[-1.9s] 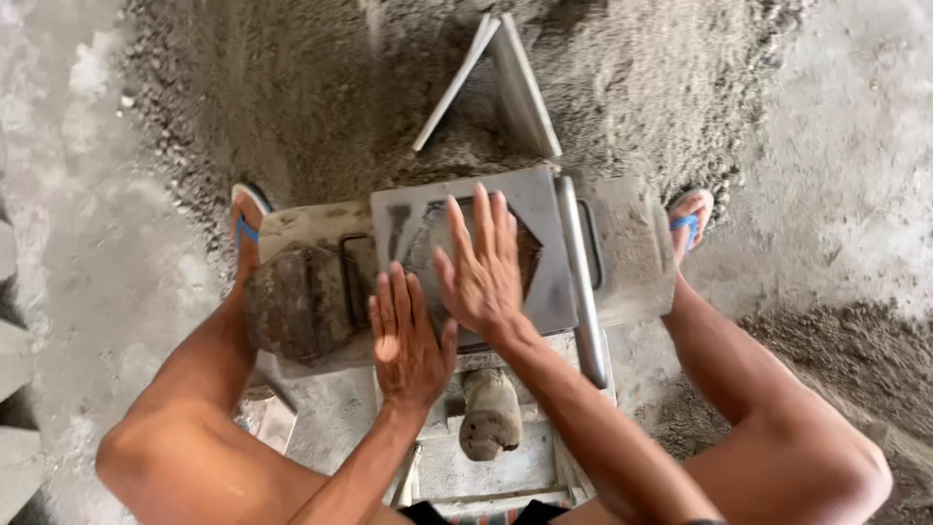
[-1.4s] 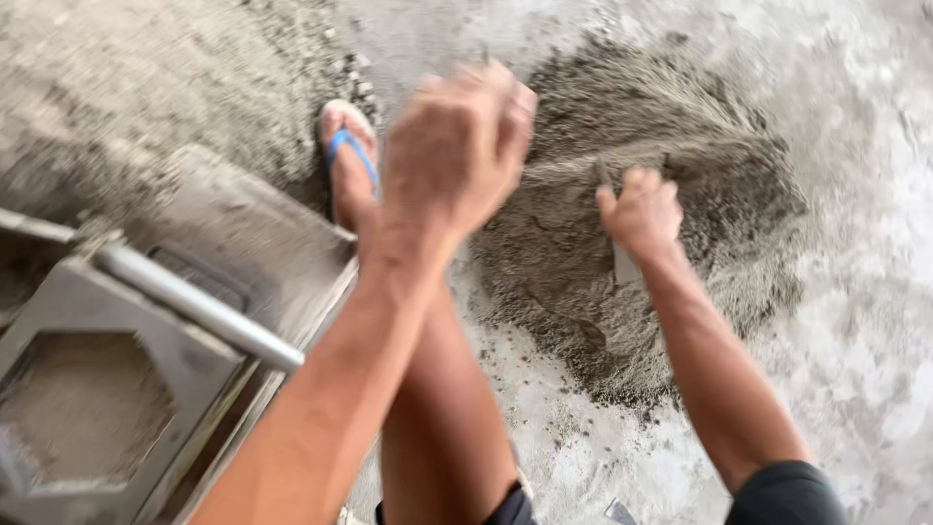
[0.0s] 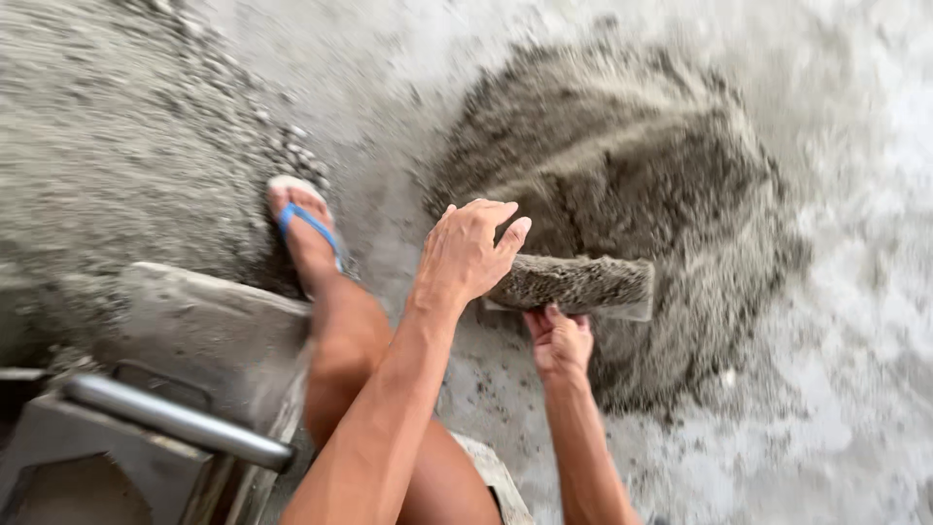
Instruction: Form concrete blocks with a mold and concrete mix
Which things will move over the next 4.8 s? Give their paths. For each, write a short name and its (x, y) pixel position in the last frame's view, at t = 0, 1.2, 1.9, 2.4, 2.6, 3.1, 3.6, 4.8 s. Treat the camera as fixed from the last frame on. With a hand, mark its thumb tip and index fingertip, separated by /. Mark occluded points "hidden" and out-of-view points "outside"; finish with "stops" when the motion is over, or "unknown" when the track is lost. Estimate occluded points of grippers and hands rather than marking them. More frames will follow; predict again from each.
flat rectangular metal scraper: (571, 296) outside outside outside outside outside (74, 438) (546, 268)
left hand: (525, 230)/(514, 217) outside outside outside outside outside outside (509, 233)/(510, 221)
right hand: (551, 309)/(566, 308) outside outside outside outside outside (86, 443)/(104, 408) (556, 250)/(552, 230)

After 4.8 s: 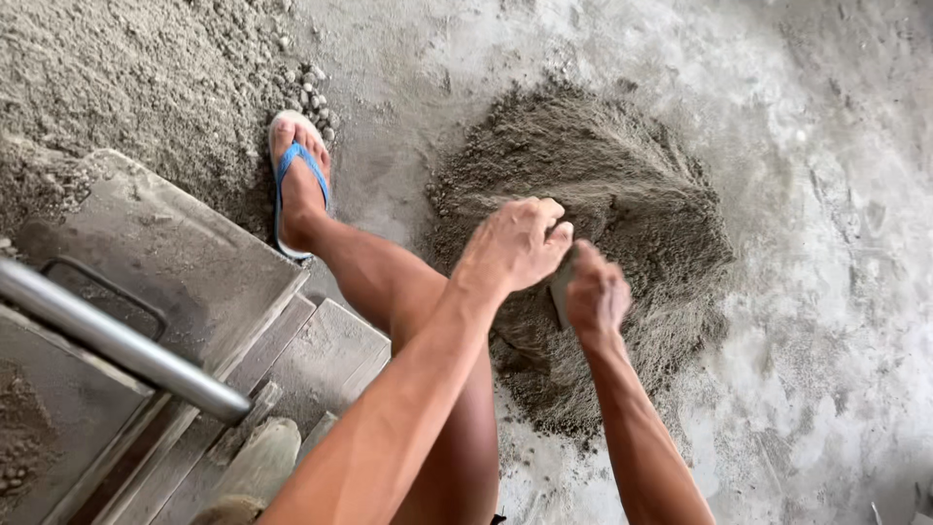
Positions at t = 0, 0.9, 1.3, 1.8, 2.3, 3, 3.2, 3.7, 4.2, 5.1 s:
steel pipe: (117, 338) (117, 338) (117, 338) (117, 338) (117, 338) (117, 338) (117, 338) (117, 338) (117, 338) outside
left hand: (566, 239)/(560, 229) outside outside outside outside outside outside outside outside outside
right hand: (580, 270)/(581, 250) outside outside outside outside outside outside outside (138, 399)/(163, 356) outside

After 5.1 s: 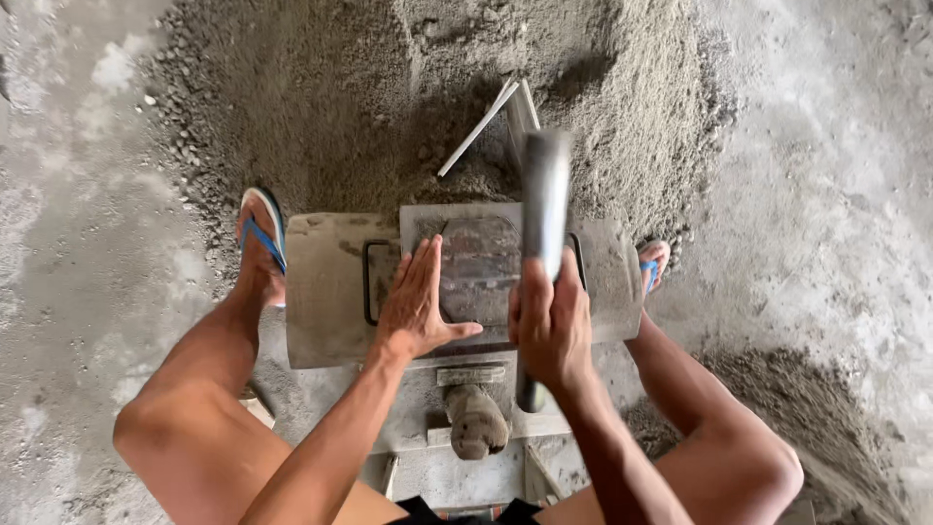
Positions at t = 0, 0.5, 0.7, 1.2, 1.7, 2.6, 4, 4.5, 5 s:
steel pipe: (539, 267) (533, 297) (515, 315) (522, 318) (542, 308) (534, 282) (518, 326) (645, 295) (646, 271)
left hand: (485, 348)/(444, 257) (485, 343)/(444, 255) (485, 343)/(443, 256) (493, 340)/(451, 253) (495, 338)/(454, 255) (485, 341)/(444, 255) (495, 338)/(453, 254) (624, 272)/(618, 254) (589, 234)/(587, 228)
right hand: (529, 273)/(520, 296) (507, 299)/(519, 306) (505, 285)/(498, 318) (517, 296)/(512, 321) (533, 292)/(531, 322) (515, 297)/(521, 300) (503, 304)/(508, 347) (634, 279)/(650, 300) (641, 268)/(665, 258)

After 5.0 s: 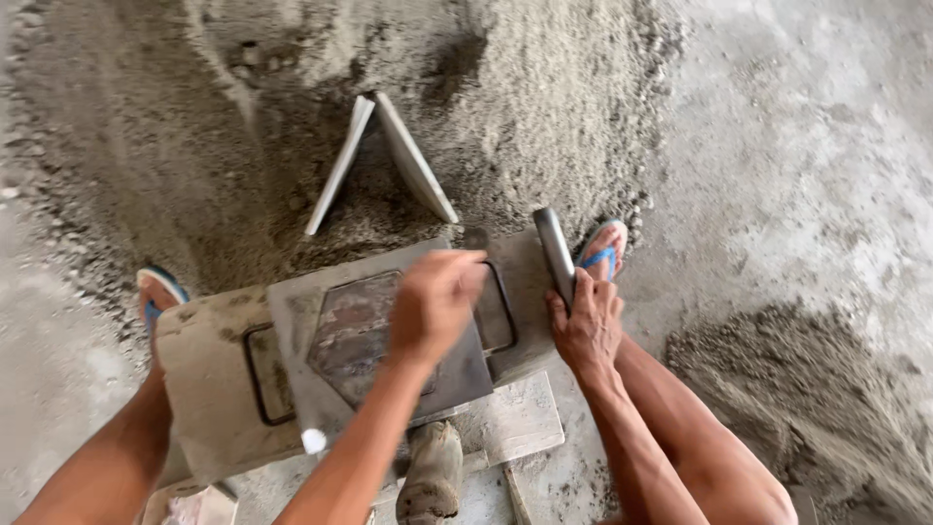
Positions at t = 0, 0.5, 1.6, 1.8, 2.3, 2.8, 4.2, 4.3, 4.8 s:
square steel mold with hexagonal cavity and handles: (379, 343) (377, 348) outside outside (429, 440) (411, 475) stops
rusty hexagonal press lid with handle: (372, 340) (374, 353) outside outside (452, 519) outside (195, 414) stops
left hand: (470, 282)/(470, 272) (236, 354)/(258, 372) outside (286, 514)/outside (339, 451)/(347, 463) outside (144, 423)/(109, 426) (133, 412)/(92, 413) (235, 475)/(254, 475)
right hand: (553, 298)/(582, 278) (466, 281)/(469, 281) (521, 464)/(519, 462) (522, 445)/(519, 443) (510, 412)/(508, 405) outside (208, 451)/(182, 442) (252, 488)/(235, 465) (308, 462)/(300, 442)

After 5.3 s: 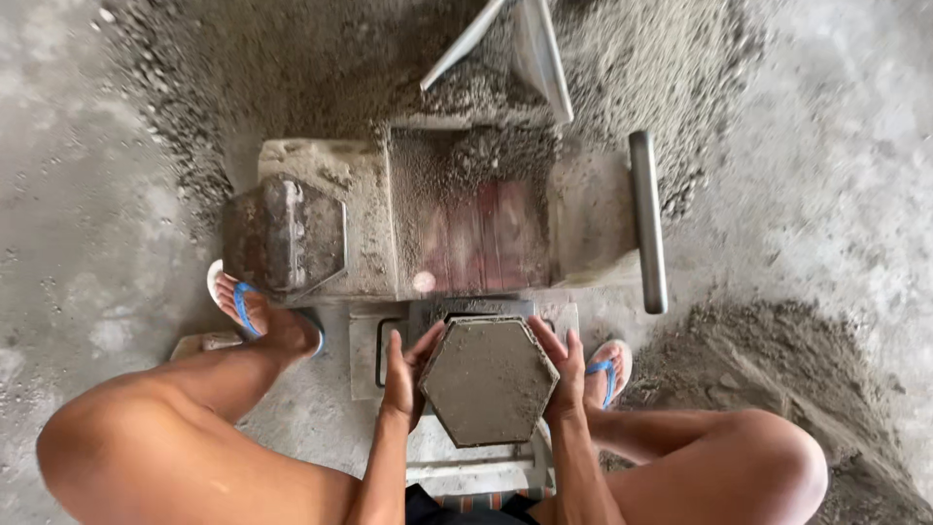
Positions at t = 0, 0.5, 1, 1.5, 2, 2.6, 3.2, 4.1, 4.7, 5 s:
fresh hexagonal concrete block: (488, 381) (473, 231) hidden hidden hidden hidden hidden hidden hidden hidden
left hand: (392, 340)/(441, 332) (333, 179)/(390, 155) unknown
right hand: (572, 343)/(538, 330) (569, 168)/(528, 163) unknown

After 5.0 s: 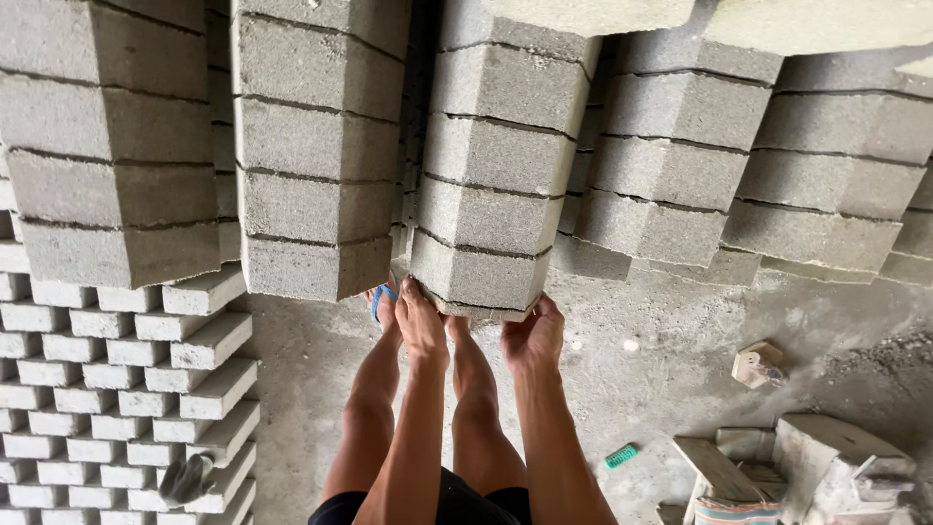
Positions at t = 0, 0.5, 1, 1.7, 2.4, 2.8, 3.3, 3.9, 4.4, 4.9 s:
black hexagonal base plate: (477, 311) (470, 308) (487, 433) outside outside outside outside outside outside outside
left hand: (406, 291)/(406, 291) (402, 305)/(406, 298) (427, 467)/(450, 439) outside outside outside outside outside outside (797, 446)/(795, 449)
right hand: (538, 305)/(534, 293) (537, 319)/(529, 315) outside/(570, 497) outside outside outside outside outside outside outside

